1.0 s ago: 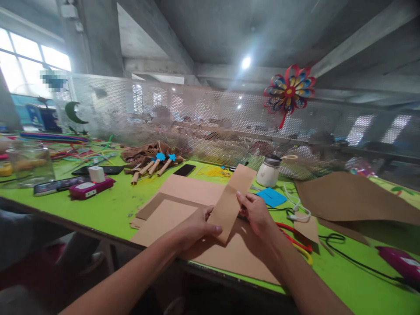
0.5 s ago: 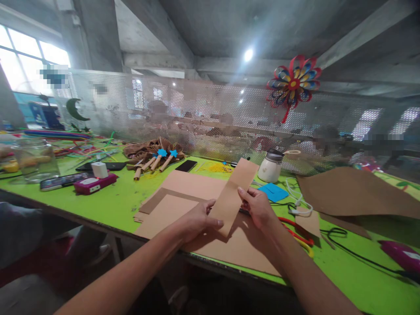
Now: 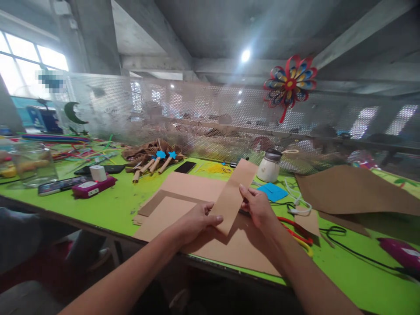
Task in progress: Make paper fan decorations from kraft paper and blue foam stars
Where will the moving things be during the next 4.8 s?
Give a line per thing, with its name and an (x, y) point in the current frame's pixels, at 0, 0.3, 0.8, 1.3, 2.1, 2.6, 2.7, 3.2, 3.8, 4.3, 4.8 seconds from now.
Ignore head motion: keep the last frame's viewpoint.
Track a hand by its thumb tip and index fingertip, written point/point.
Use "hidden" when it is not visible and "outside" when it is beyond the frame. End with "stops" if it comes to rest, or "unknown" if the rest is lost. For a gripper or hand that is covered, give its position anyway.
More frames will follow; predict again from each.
left hand: (226, 222)/(232, 211) (226, 220)/(231, 213) (225, 216)/(228, 214) (225, 216)/(229, 214) (225, 216)/(229, 215) (227, 224)/(230, 207) (226, 229)/(229, 203) (227, 230)/(230, 205) (225, 226)/(230, 209) (225, 223)/(228, 211) (227, 220)/(226, 215)
right hand: (240, 187)/(242, 197) (240, 186)/(243, 200) (239, 188)/(238, 195) (237, 190)/(238, 200) (236, 189)/(240, 199) (237, 190)/(240, 199) (237, 190)/(239, 198) (237, 189)/(243, 201) (233, 195)/(238, 205) (233, 192)/(239, 206) (234, 190)/(238, 204)

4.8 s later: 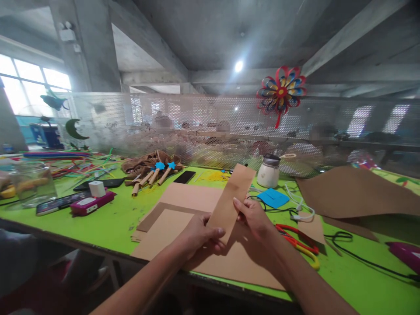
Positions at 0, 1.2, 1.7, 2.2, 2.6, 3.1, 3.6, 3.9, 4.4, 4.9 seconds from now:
folded kraft paper strip: (231, 203) (228, 208) (241, 198) (244, 197) (228, 210) (217, 187) (215, 191) (216, 191) (208, 184) (217, 197)
left hand: (228, 232)/(228, 226) (224, 205)/(217, 210) (224, 218)/(222, 225) (225, 215)/(215, 224) (230, 211)/(235, 217) (221, 191)/(223, 197) (216, 187)/(226, 194) (215, 185)/(228, 196) (211, 182)/(221, 191) (216, 194)/(221, 199)
right hand: (234, 199)/(239, 214) (239, 198)/(242, 206) (250, 190)/(253, 197) (253, 188)/(256, 195) (239, 194)/(240, 203) (218, 217)/(224, 229) (213, 223)/(214, 226) (212, 225)/(219, 234) (227, 206)/(228, 213) (302, 241)/(290, 236)

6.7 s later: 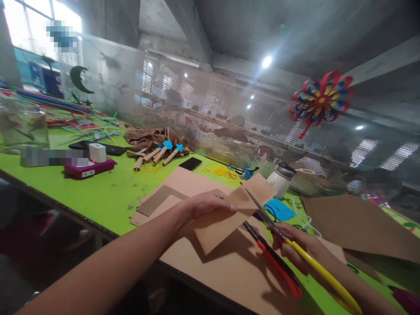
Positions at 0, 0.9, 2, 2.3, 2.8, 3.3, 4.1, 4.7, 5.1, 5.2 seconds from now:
folded kraft paper strip: (233, 213) (233, 215) (235, 219) (231, 224) (229, 217) (233, 207) (225, 198) stops
yellow and red scissors: (289, 241) hidden (284, 239) (284, 240) (294, 243) (292, 245) (305, 255) stops
red and black utility knife: (274, 258) (274, 258) (274, 258) (274, 258) (274, 258) (274, 258) (267, 245) (274, 242) (278, 242) (279, 244)
left hand: (238, 210)/(236, 218) (235, 213)/(237, 219) (238, 216)/(239, 222) (237, 218)/(239, 223) (238, 205)/(241, 214) (238, 198)/(241, 206) (227, 188)/(225, 190) (229, 188)/(229, 189) stops

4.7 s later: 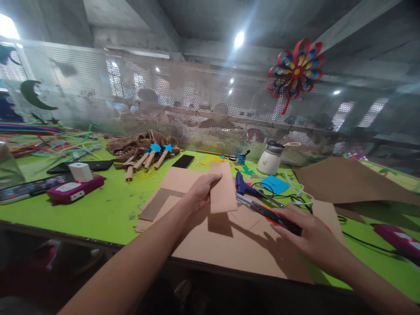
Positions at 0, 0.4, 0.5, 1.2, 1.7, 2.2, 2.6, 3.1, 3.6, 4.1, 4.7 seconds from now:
folded kraft paper strip: (222, 187) (222, 188) (223, 187) (240, 218) (242, 230) (247, 237) (248, 240) (247, 238) (245, 237) (245, 237) (240, 229)
red and black utility knife: (270, 215) (273, 214) (275, 216) (288, 248) (292, 265) (288, 265) (290, 277) (285, 274) (275, 273) outside (271, 220)
left hand: (223, 177)/(224, 178) (223, 177)/(224, 179) (223, 177)/(224, 179) (246, 205)/(247, 203) (238, 215)/(230, 190) (249, 238)/(251, 241) (248, 237)/(251, 238) (248, 238)/(250, 237) (247, 237)/(251, 237) (246, 237)/(249, 236) (242, 232)/(235, 204)
right hand: (276, 225)/(269, 214) (281, 227)/(274, 215) (281, 227)/(274, 216) (289, 252)/(274, 242) (299, 272)/(280, 256) (294, 274)/(273, 256) (307, 289)/(284, 275) (296, 286)/(274, 268) (291, 289)/(270, 274) outside/(273, 304) (278, 228)/(276, 221)

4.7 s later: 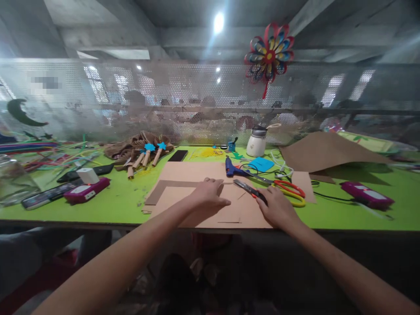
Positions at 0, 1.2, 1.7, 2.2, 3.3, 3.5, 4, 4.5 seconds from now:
folded kraft paper strip: (229, 203) (208, 185) (210, 187) (212, 187) (296, 169) (297, 172) (299, 176) (301, 181)
small kraft paper offcut: (239, 192) (239, 192) (228, 184) (235, 179) (315, 174) (316, 176) (315, 175) (316, 171)
red and black utility knife: (253, 192) hidden (262, 199) stops
left hand: (229, 204)/(224, 185) (211, 173)/(205, 174) (213, 172)/(208, 172) (213, 174)/(208, 173) (218, 174)/(218, 168) (216, 174)/(218, 172) (217, 178)/(219, 179) (217, 180)/(219, 182)
right hand: (258, 197)/(258, 192) (235, 197)/(235, 200) (234, 192)/(238, 193) (239, 179)/(238, 185) (314, 171)/(319, 173) (313, 173)/(318, 175) (318, 180)/(322, 183) (323, 173)/(324, 178)

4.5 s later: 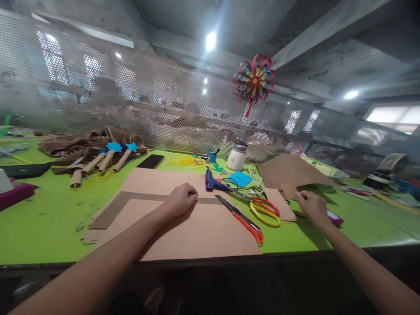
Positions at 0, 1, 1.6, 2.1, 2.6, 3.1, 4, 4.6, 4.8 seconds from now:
small kraft paper offcut: (289, 191) (245, 185) stops
red and black utility knife: (242, 220) (242, 220) (254, 214) (266, 215) (265, 231) stops
large kraft paper sheet: (185, 227) (185, 227) (185, 227) (191, 227) (191, 225) (216, 235) (205, 257) (202, 244) (208, 240)
left hand: (197, 196)/(198, 199) (195, 198)/(197, 200) (209, 219)/(201, 207) (203, 208)/(197, 206) (199, 204)/(200, 207) (207, 196)/(209, 197) outside/(191, 309) (169, 311)/(176, 304) (170, 306)/(174, 298)
right hand: (295, 194)/(296, 198) (255, 210)/(253, 213) (257, 218)/(255, 211) (262, 217)/(258, 213) (266, 214)/(261, 204) (265, 221)/(251, 218) outside/(248, 301) (241, 293)/(240, 308) (240, 296)/outside

